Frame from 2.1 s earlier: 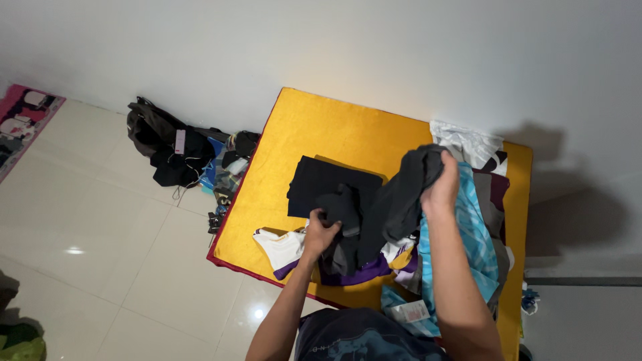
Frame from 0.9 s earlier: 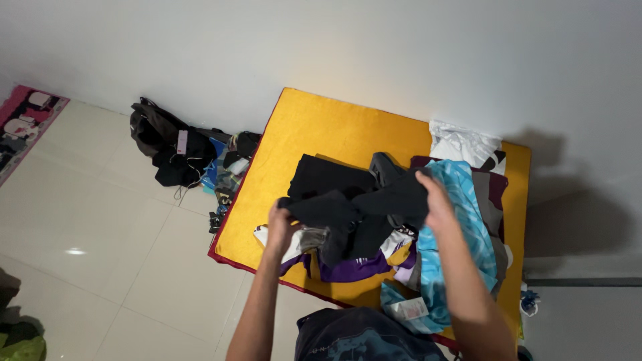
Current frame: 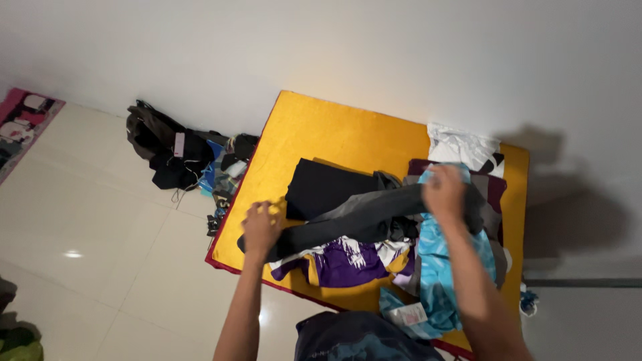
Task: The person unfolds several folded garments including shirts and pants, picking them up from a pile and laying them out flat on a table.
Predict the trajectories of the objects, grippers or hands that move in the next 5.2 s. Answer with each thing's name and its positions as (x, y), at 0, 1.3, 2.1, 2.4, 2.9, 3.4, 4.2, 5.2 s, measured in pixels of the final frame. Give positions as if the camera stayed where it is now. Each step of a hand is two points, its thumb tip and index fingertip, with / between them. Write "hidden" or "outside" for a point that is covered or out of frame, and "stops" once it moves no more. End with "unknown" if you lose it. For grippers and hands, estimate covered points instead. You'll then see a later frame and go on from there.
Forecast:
dark charcoal pants: (361, 216) (427, 196) stops
black T-shirt with camera print: (329, 187) (347, 203) (346, 214) (345, 214) (352, 209) (333, 228) (327, 245) (328, 215)
left hand: (277, 218)/(269, 207) (344, 198)/(338, 195) (323, 213)/(318, 195) (324, 207)/(329, 205) (356, 231)/(351, 229) (295, 230)/(298, 215) (345, 262)/(361, 247) (277, 182)/(288, 175)
right hand: (431, 178)/(430, 172) (359, 191)/(366, 185) (373, 188)/(369, 189) (359, 215)/(365, 191) (369, 184)/(382, 155) (363, 224)/(367, 212) (359, 237)/(362, 238) (386, 250)/(371, 235)

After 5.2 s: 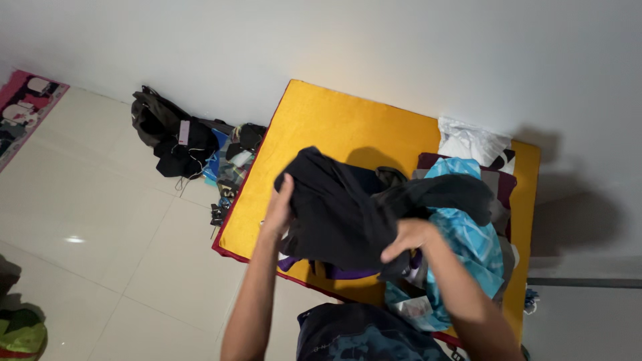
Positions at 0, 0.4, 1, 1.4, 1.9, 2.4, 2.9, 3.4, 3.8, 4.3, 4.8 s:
black T-shirt with camera print: (336, 211) (346, 134) (338, 208) (342, 207) (342, 207) (342, 207) (342, 207) (342, 207) (342, 207) (342, 207) (348, 205)
left hand: (287, 173)/(298, 166) (273, 100)/(277, 103) (258, 233)/(269, 232) (335, 220)/(340, 205) (327, 221)/(331, 200) (320, 194)/(316, 185) (310, 185)/(309, 187) (228, 172)/(228, 172) (354, 222)/(359, 200) (329, 204)/(329, 182) (294, 199)/(279, 181)
right hand: (391, 250)/(375, 234) (427, 100)/(436, 81) (364, 278)/(359, 252) (341, 219)/(341, 201) (353, 218)/(361, 195) (351, 219)/(358, 197) (355, 220)/(363, 199) (355, 221)/(362, 199) (360, 221)/(358, 208) (369, 213)/(375, 196) (400, 213)/(419, 194)

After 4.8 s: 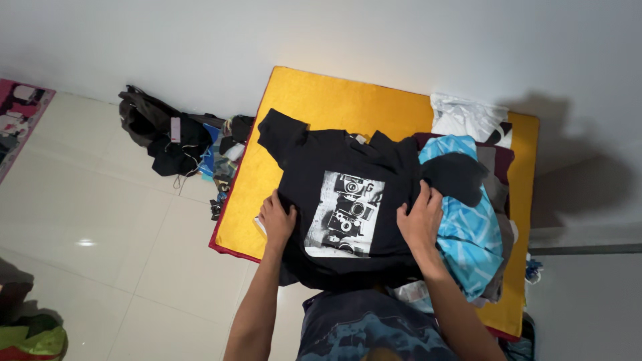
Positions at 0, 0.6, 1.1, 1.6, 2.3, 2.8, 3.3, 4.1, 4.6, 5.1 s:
black T-shirt with camera print: (347, 208) (345, 214) (322, 120) (334, 135) (347, 140) stops
navy polo shirt with striped collar: hidden hidden (311, 187) (311, 187) (318, 186) (342, 193) (350, 217) (385, 214) (377, 223) (362, 212)
left hand: (294, 207)/(275, 191) (267, 176)/(269, 175) (200, 80)/(183, 61) (266, 175)/(265, 157) (303, 186)/(298, 183) (328, 205)/(310, 183) (344, 208)/(342, 207) (296, 213)/(324, 212) (294, 224)/(313, 217) (347, 247)/(349, 231)
right hand: (404, 206)/(422, 182) (411, 178)/(413, 171) (478, 23)/(476, 9) (419, 158)/(416, 146) (329, 216)/(334, 182) (350, 209)/(347, 200) (355, 208)/(365, 186) (430, 205)/(413, 199) (460, 200)/(484, 175) (356, 229)/(356, 209)

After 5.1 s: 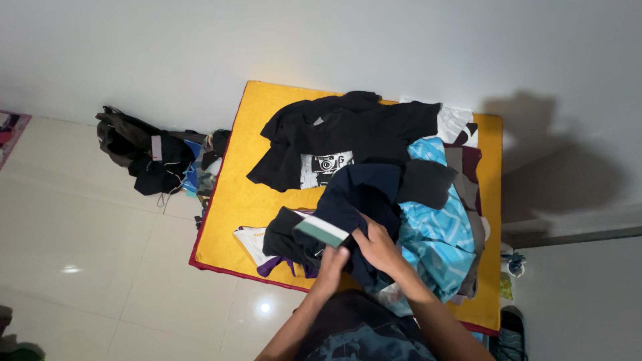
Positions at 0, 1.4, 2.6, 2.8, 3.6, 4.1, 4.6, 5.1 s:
dark charcoal pants: (416, 185) (416, 185) (416, 185) (416, 185) (285, 219) (315, 161) (315, 147) (310, 136)
navy polo shirt with striped collar: (356, 211) (345, 229) (347, 194) (350, 190) (337, 165) (338, 133) (284, 123) (284, 123)
light blue patterned shirt: (438, 241) (438, 241) (438, 241) (438, 241) (400, 214) (381, 207) (352, 163) (355, 185)
gray buttoned shorts: (467, 199) (467, 199) (467, 199) (467, 199) (467, 199) (424, 161) (395, 193) (395, 193)
purple, white and yellow jersey: (266, 256) (266, 256) (266, 256) (266, 256) (266, 256) (305, 220) (264, 216) (264, 216)
left hand: (346, 248)/(346, 231) (239, 239)/(242, 218) (301, 192)/(301, 199) (281, 176)/(286, 183) (324, 225)/(301, 195) (308, 168)/(293, 152) (308, 163)/(312, 161) (345, 220)/(336, 205)
right hand: (353, 229)/(350, 208) (403, 253)/(399, 242) (394, 193)/(404, 192) (405, 176)/(414, 178) (397, 201)/(426, 175) (397, 160)/(398, 169) (380, 142)/(380, 117) (408, 194)/(418, 192)

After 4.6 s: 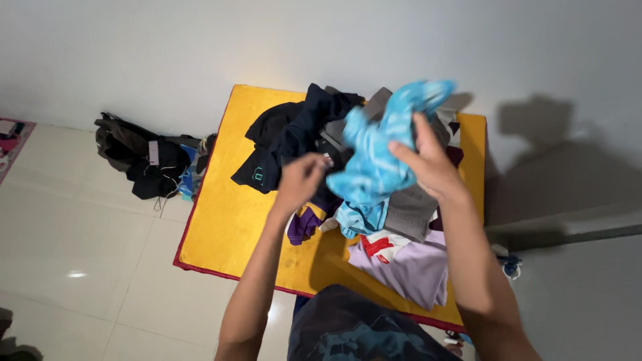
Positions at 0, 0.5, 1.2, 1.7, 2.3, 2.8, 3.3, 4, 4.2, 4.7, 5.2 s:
dark charcoal pants: (334, 145) (319, 77) stops
light blue patterned shirt: (381, 155) (367, 189) (303, 219) stops
gray buttoned shorts: (409, 196) (409, 196) (369, 154) (306, 164) (359, 168) (360, 188) (319, 174) (311, 124) (327, 132) (320, 143) (313, 150)
white shirt with red trim: (381, 246) (381, 246) (381, 246) (385, 219) (388, 238) stops
left hand: (321, 164)/(325, 163) (354, 224)/(345, 209) (354, 211)/(344, 185) (240, 180)/(259, 168) (315, 191)/(313, 185) (298, 225)/(293, 201) (203, 187)/(193, 173) (159, 106)/(158, 104) (225, 104)/(218, 96) (269, 184)/(266, 189) (245, 189)/(256, 190)
right hand: (396, 144)/(395, 121) (416, 200)/(426, 199) (372, 169)/(368, 152) (403, 200)/(405, 185) (338, 246)/(331, 214) (417, 177)/(411, 183) (434, 213)/(403, 171) (515, 58)/(528, 42) (408, 88)/(435, 74) (381, 177)/(395, 162) (380, 175)/(391, 171)

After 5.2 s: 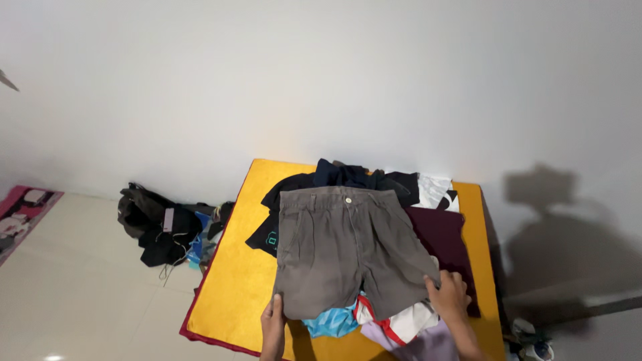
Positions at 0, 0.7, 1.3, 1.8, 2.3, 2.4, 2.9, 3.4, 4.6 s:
gray buttoned shorts: (349, 251) (341, 246) (341, 261) (341, 252) (338, 259) (344, 262) (370, 271) (330, 217) (327, 183)
white shirt with red trim: (399, 321) (399, 321) (399, 321) (399, 321) (399, 321) (399, 321) (399, 321) (399, 321) (391, 282)
left hand: (279, 295)/(291, 295) (279, 289)/(273, 267) (299, 306)/(299, 296) (289, 283)/(288, 275) (352, 300)/(349, 289) (337, 298)/(331, 285) (351, 312)/(341, 283) (323, 231)/(316, 224) (363, 285)/(360, 266)
right hand: (426, 278)/(437, 274) (424, 251)/(422, 246) (398, 274)/(395, 262) (403, 253)/(391, 238) (360, 286)/(362, 261) (375, 284)/(374, 262) (400, 260)/(382, 257) (382, 237)/(377, 230) (404, 262)/(406, 256)

